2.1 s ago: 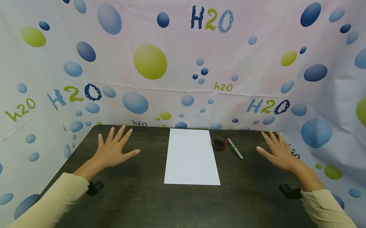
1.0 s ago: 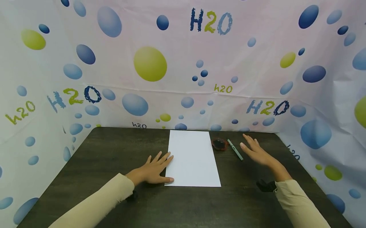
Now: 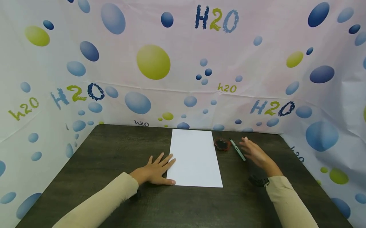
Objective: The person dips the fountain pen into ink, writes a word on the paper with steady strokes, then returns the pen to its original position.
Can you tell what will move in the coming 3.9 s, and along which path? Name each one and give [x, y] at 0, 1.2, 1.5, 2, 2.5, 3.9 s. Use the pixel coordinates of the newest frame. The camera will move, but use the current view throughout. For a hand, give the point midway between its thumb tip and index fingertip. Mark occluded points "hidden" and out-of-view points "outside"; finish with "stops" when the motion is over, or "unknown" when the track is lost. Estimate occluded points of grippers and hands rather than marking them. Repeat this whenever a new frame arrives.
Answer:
pale green fountain pen: [238, 150] [238, 150] [238, 150] [238, 150] [239, 148] [243, 136]
right hand: [244, 138] [236, 146] [235, 146] [236, 146] [238, 141] [237, 135]

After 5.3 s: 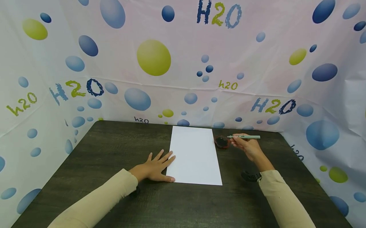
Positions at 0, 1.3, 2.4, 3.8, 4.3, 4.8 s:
pale green fountain pen: [245, 137] [233, 135] [230, 135] [230, 135] [230, 135] [230, 132]
right hand: [233, 137] [227, 140] [226, 142] [226, 142] [226, 142] [223, 138]

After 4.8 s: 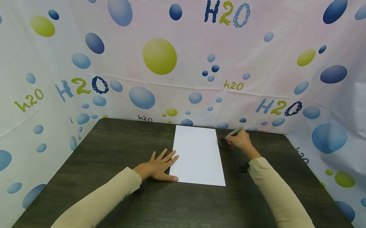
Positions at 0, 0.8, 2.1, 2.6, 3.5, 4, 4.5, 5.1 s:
pale green fountain pen: [234, 132] [212, 132] [197, 134] [196, 134] [198, 134] [200, 134] [202, 135] [204, 136]
right hand: [228, 138] [206, 137] [192, 141] [192, 142] [193, 142] [194, 142] [197, 142] [200, 142]

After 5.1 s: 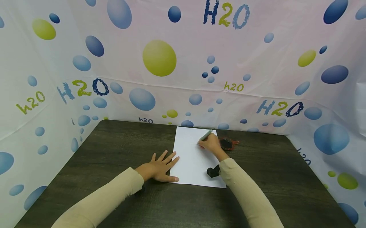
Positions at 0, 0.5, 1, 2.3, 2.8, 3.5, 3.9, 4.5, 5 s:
pale green fountain pen: [205, 137] [207, 137] [211, 137] [215, 138] [213, 135] [205, 133] stops
right hand: [200, 144] [202, 144] [206, 144] [211, 145] [207, 141] [201, 138] stops

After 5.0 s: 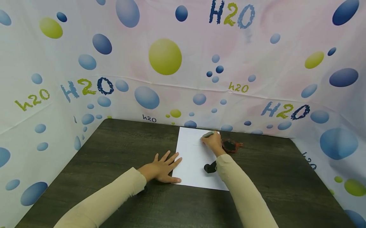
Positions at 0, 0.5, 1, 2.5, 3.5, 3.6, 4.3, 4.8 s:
pale green fountain pen: [207, 135] [207, 137] [207, 139] [205, 148] [204, 147] [206, 145] stops
right hand: [203, 139] [203, 141] [202, 143] [200, 152] [196, 151] [198, 149] [204, 148] [202, 149]

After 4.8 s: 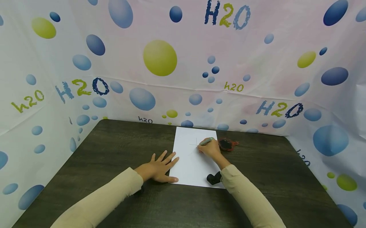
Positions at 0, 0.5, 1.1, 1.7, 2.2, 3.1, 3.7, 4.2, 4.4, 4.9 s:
pale green fountain pen: [204, 143] [205, 144] [210, 148] [213, 151] [216, 152] [221, 152] [227, 148] [245, 145] [252, 147] [258, 150]
right hand: [199, 148] [201, 149] [204, 152] [207, 155] [209, 157] [213, 155] [218, 150] [233, 144] [240, 146] [247, 148]

